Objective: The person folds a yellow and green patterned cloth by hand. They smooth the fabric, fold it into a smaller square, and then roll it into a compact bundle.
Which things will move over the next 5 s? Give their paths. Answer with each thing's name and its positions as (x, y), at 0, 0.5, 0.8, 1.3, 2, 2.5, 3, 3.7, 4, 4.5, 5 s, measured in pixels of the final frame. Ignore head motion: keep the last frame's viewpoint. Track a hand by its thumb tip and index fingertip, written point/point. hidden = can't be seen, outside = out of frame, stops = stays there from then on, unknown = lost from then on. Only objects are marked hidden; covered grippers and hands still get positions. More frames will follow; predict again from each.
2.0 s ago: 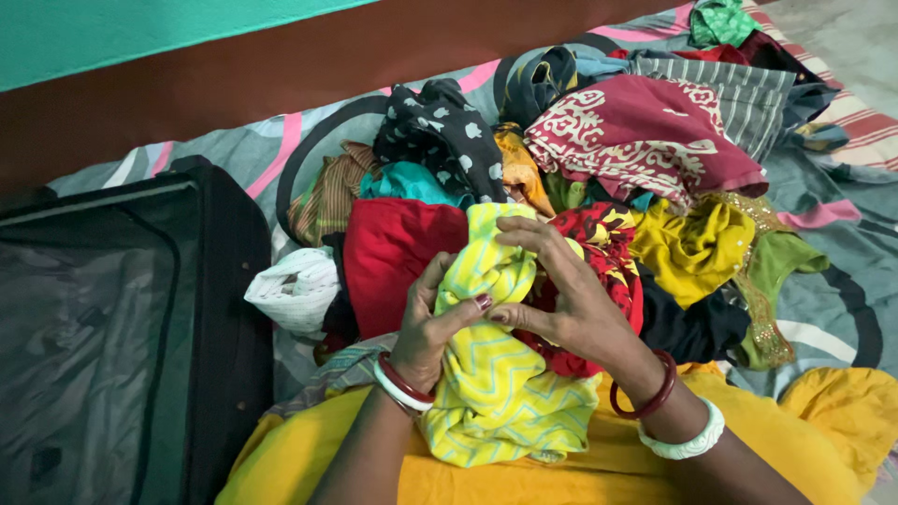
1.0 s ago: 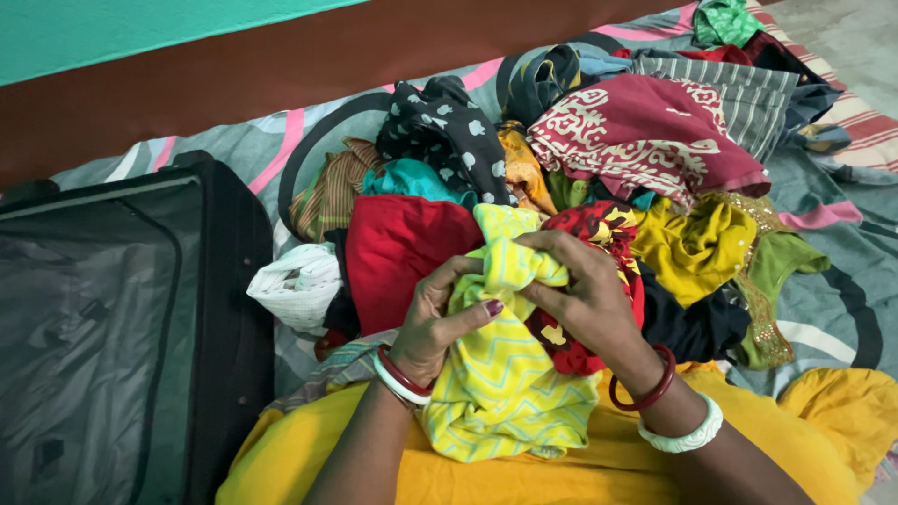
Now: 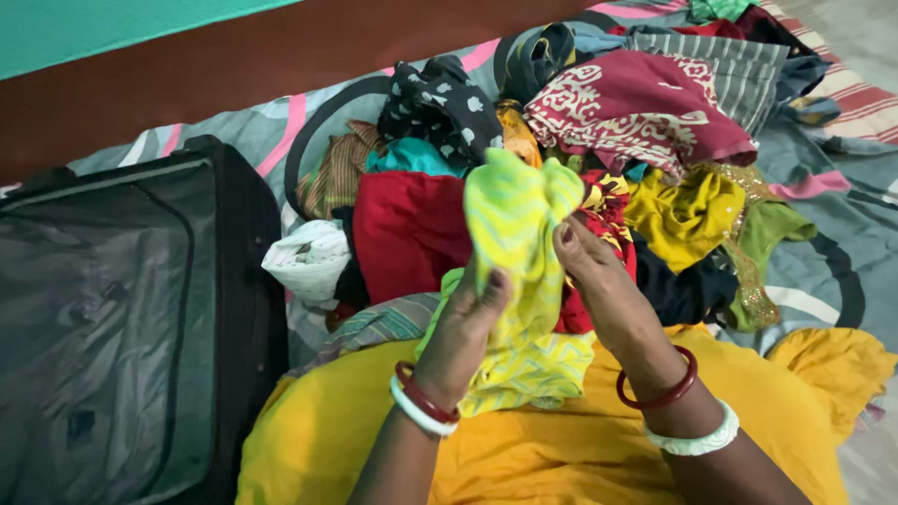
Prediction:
yellow and green zigzag cloth: (519, 281) (522, 291) (521, 287) (505, 246) (479, 246) (483, 240) (479, 237) (474, 223) (473, 215) (479, 251) (500, 250)
left hand: (501, 273)/(515, 232) (450, 255)/(520, 247) (480, 277)/(497, 245) (360, 193)/(343, 144) (474, 222)/(452, 179) (483, 232)/(482, 217) (442, 221)/(412, 201) (473, 234)/(470, 221) (503, 253)/(499, 237) (388, 248)/(386, 206) (503, 306)/(467, 232)
right hand: (565, 234)/(548, 219) (542, 250)/(523, 260) (564, 236)/(554, 243) (657, 112)/(635, 106) (518, 232)/(509, 226) (536, 211)/(531, 211) (559, 212)/(555, 215) (521, 257)/(504, 240) (535, 245)/(526, 215) (578, 221)/(577, 223) (638, 169)/(629, 180)

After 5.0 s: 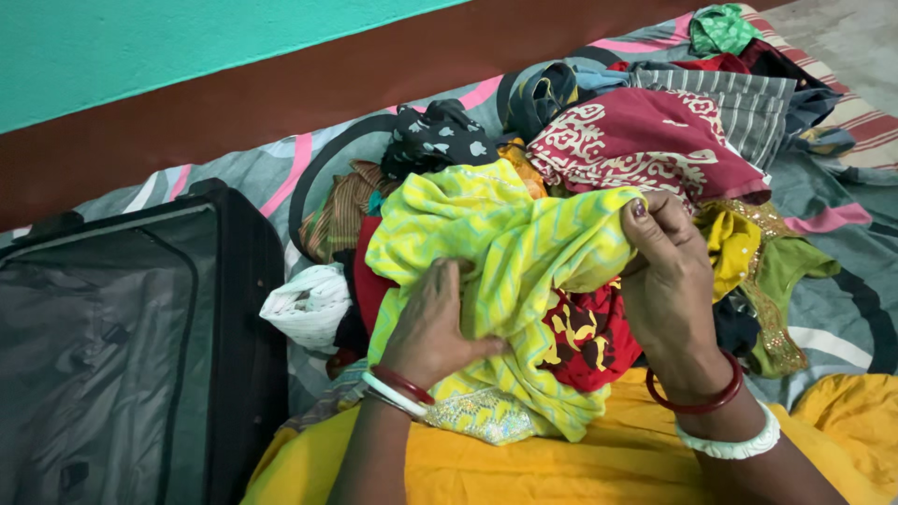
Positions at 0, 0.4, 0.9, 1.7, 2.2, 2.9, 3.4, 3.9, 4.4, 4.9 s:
yellow and green zigzag cloth: (498, 288) (493, 296) (488, 278) (460, 291) (475, 272) (465, 274) (475, 293) (452, 302) stops
left hand: (504, 343)/(466, 267) (453, 274)/(457, 263) (521, 300)/(479, 307) (321, 282)/(293, 227) (473, 293)/(484, 268) (434, 289)/(418, 277) (426, 313)/(407, 290) (351, 299)/(322, 280) (360, 301)/(337, 283) (435, 327)/(419, 301)
right hand: (637, 207)/(628, 218) (580, 246)/(611, 190) (530, 280)/(540, 256) (551, 273)/(551, 228) (536, 304)/(543, 273) (531, 280)/(541, 262) (523, 318)/(527, 288) (570, 273)/(565, 252) (579, 285)/(579, 252) (480, 283)/(487, 264)

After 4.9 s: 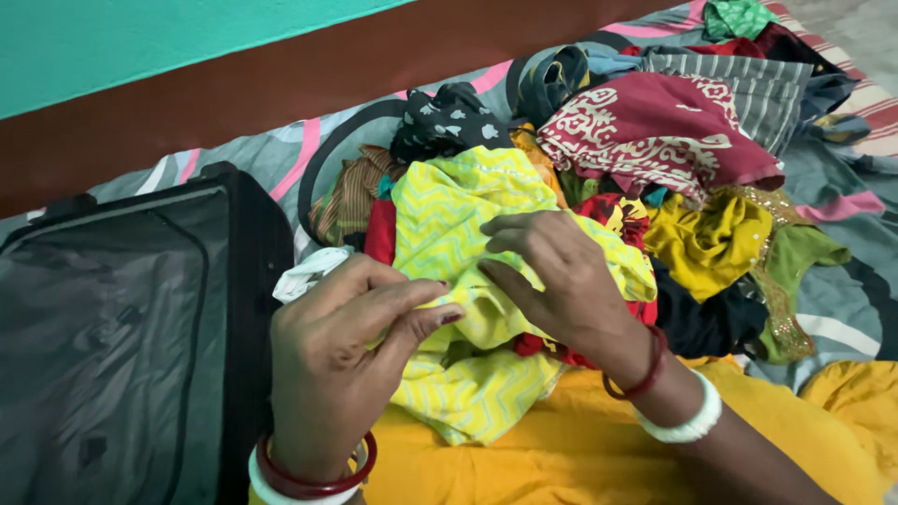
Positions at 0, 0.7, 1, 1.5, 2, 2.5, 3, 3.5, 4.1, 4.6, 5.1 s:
yellow and green zigzag cloth: (470, 288) (469, 287) (469, 285) (463, 279) (461, 279) (473, 259) (478, 272) (480, 267) (480, 257) (460, 277) (465, 276)
left hand: (450, 310)/(435, 284) (422, 289)/(406, 268) (392, 269)/(369, 249) (375, 259)/(357, 248) (349, 268)/(331, 259) (482, 299)/(470, 270) (461, 269)/(451, 257) (460, 262)/(432, 256) (510, 288)/(481, 281) (426, 259)/(397, 255) (455, 275)/(425, 268)
right hand: (493, 269)/(501, 249) (498, 255)/(496, 240) (524, 289)/(508, 276) (491, 289)/(494, 278) (503, 276)/(507, 256) (489, 289)/(486, 272) (535, 281)/(543, 268) (560, 300)/(548, 287) (510, 286)/(525, 270) (518, 275)/(522, 268) (537, 269)/(524, 254)

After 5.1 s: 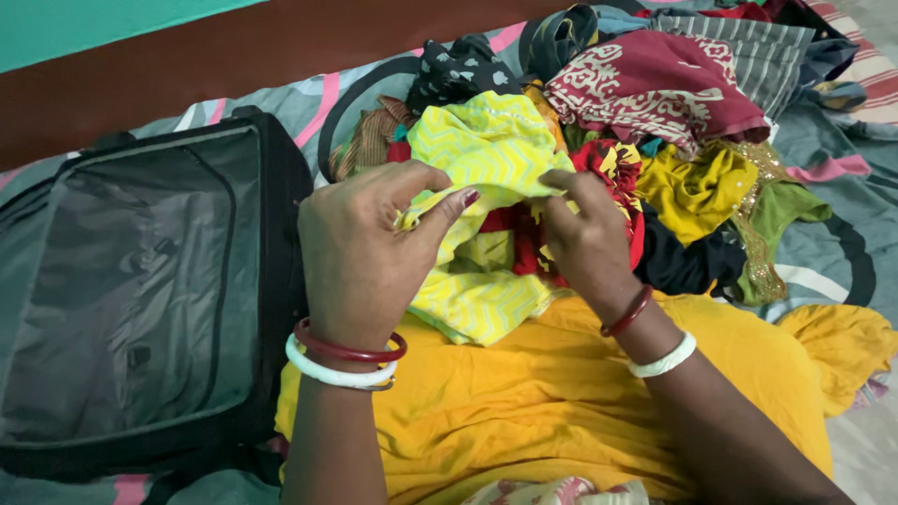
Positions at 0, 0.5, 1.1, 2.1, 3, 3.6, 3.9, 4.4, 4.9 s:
yellow and green zigzag cloth: (480, 210) (482, 208) (448, 206) (481, 246) (476, 242) (478, 244) (479, 249) (479, 246) (490, 238)
left hand: (472, 194)/(445, 187) (473, 187)/(440, 184) (353, 149)/(339, 147) (358, 192)/(342, 196) (368, 191)/(350, 193) (354, 219)/(340, 221) (354, 226)/(342, 223) (328, 239)/(321, 238) (330, 242)/(328, 241)
right hand: (548, 215)/(536, 198) (499, 212)/(514, 196) (569, 211)/(567, 196) (602, 204)/(591, 190) (604, 248)/(612, 230) (579, 184)/(569, 174) (595, 195)/(572, 181) (639, 162)/(635, 145) (682, 140)/(681, 131)

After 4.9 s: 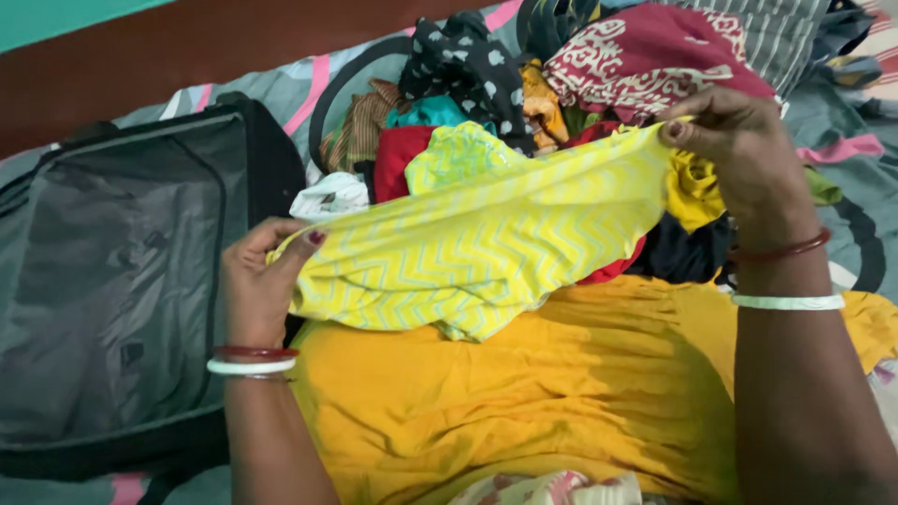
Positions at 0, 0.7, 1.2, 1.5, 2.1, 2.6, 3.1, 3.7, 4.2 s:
yellow and green zigzag cloth: (477, 236) (468, 243) (471, 250) (469, 238) (483, 249) (488, 243) (478, 248) (509, 225) (502, 181)
left hand: (316, 242)/(315, 242) (300, 231)/(296, 233) (431, 220)/(421, 218) (475, 240)/(469, 233) (410, 241)/(412, 226) (414, 221)/(407, 219) (471, 228)/(470, 205) (427, 247)/(416, 233) (330, 118)/(330, 113)
right hand: (669, 133)/(668, 124) (629, 157)/(627, 131) (520, 245)/(518, 228) (489, 281)/(475, 262) (539, 208)/(539, 193) (555, 204)/(555, 183) (500, 243)/(491, 225) (605, 153)/(615, 143) (720, 121)/(735, 93)

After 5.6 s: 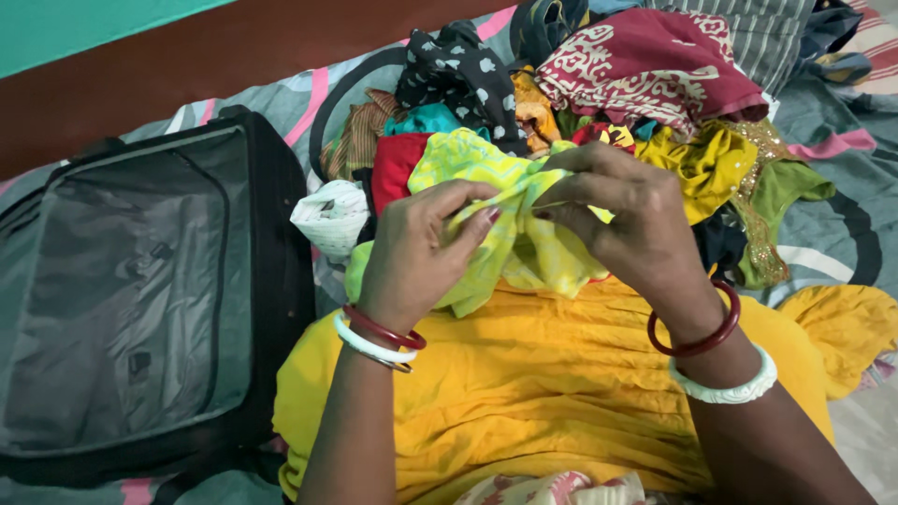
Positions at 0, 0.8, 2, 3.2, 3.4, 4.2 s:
yellow and green zigzag cloth: (498, 224) (493, 230) (514, 188) (494, 303) (495, 297) (492, 279)
left hand: (489, 214)/(487, 196) (468, 187)/(470, 180) (513, 301)/(497, 226) (511, 207)/(470, 125) (508, 196)/(489, 174) (405, 266)/(360, 226)
right hand: (548, 212)/(545, 196) (514, 239)/(517, 224) (547, 191)/(570, 147) (512, 213)/(515, 193) (517, 214)/(521, 192) (608, 170)/(610, 153)

